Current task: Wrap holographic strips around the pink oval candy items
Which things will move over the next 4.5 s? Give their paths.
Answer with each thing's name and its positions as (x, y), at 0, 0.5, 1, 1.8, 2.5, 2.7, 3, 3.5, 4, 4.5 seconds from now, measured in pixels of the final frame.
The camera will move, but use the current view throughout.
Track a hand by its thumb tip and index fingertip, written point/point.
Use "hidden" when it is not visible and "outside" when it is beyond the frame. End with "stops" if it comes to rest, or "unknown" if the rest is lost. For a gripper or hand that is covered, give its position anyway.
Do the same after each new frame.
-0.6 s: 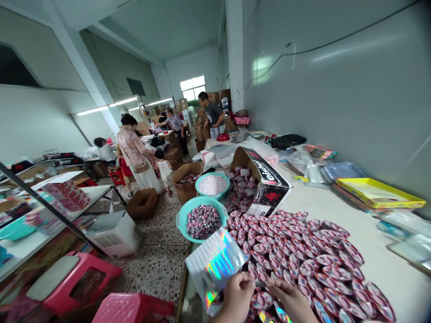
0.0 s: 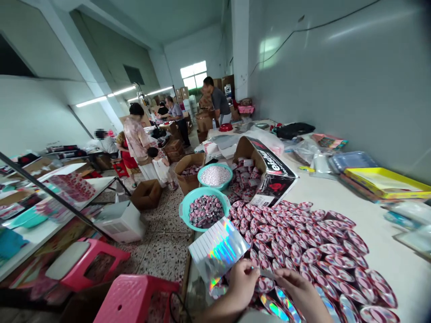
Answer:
small holographic strip: (267, 274) (297, 280) (340, 300) (323, 270) (330, 293) (348, 318) outside (328, 285) (324, 281) (323, 281)
left hand: (257, 269)/(256, 265) (291, 281)/(290, 279) (326, 297)/(326, 296) (310, 271)/(308, 271) (320, 296)/(320, 298) (329, 305)/(326, 306) (336, 305)/(332, 312) (320, 270)/(321, 273) (316, 269)/(318, 273) (312, 267)/(307, 253)
right hand: (273, 273)/(273, 276) (306, 280)/(306, 276) (351, 297)/(342, 294) (335, 270)/(337, 279) (342, 293)/(344, 296) (360, 320)/outside outside (338, 294)/(337, 296) (337, 296)/(334, 293) (338, 292)/(344, 296)

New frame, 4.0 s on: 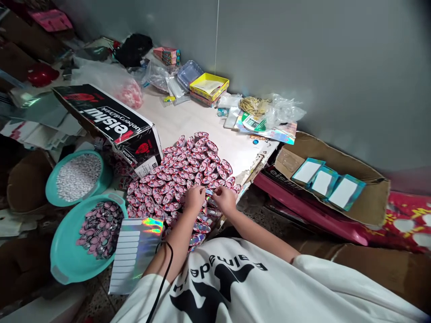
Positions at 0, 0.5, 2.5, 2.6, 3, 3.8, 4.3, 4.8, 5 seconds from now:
holographic sticker sheet: (136, 253) (136, 253) (171, 248) (170, 253) (166, 254) (168, 261) (165, 272) stops
left hand: (203, 188)/(205, 188) (202, 188)/(196, 181) (154, 252)/(162, 245) unknown
right hand: (216, 194)/(214, 194) (215, 191)/(218, 190) (160, 237)/(140, 249) (156, 241)/(140, 254) (160, 240)/(142, 258) (170, 236)/(150, 251) (155, 254)/(135, 265) (159, 257)/(142, 273) (159, 256)/(144, 272)

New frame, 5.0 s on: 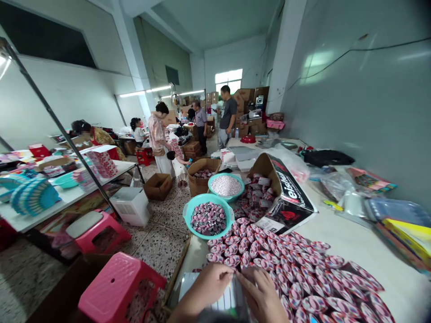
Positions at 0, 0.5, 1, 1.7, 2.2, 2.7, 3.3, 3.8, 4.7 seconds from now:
holographic sticker sheet: (226, 297) (227, 299) (227, 301) (230, 301) (238, 288) (235, 282) (276, 297) (276, 282) (292, 302)
left hand: (232, 273)/(237, 281) (232, 276)/(235, 287) (232, 275)/(237, 283) (228, 275)/(238, 273) (232, 287)/(239, 275) (252, 287)/(257, 279) (274, 281)/(276, 277) (287, 295)/(291, 288) (273, 275)/(281, 272)

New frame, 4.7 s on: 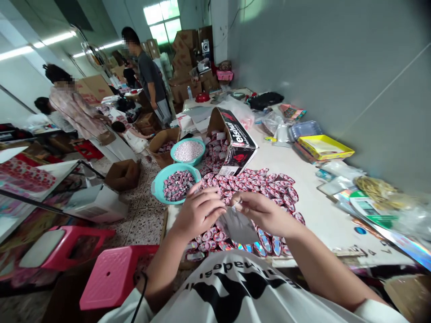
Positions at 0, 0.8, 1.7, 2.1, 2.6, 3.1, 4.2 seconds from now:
holographic sticker sheet: (234, 223) (217, 228) (214, 234) (212, 228) (216, 234) (214, 239) (203, 235)
left hand: (222, 211)/(227, 206) (219, 212)/(223, 209) (218, 225)/(218, 228) (217, 224)/(220, 228) (223, 229)/(224, 228) (221, 227)/(218, 233) (209, 211)/(207, 224)
right hand: (234, 205)/(233, 213) (229, 211)/(219, 206) (228, 224)/(220, 222) (229, 224)/(221, 223) (233, 225)/(228, 228) (230, 223)/(226, 226) (224, 216)/(211, 212)

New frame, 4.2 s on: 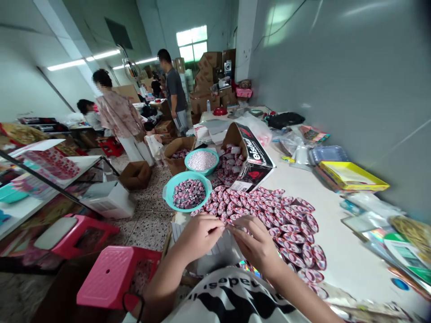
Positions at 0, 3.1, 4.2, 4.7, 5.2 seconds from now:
holographic sticker sheet: (214, 249) hidden hidden (189, 190) (194, 187)

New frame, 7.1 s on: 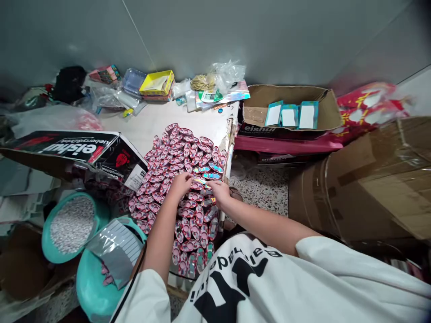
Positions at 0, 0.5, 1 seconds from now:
left hand: (193, 178)/(194, 177) (193, 172)/(195, 166) (193, 173)/(195, 169)

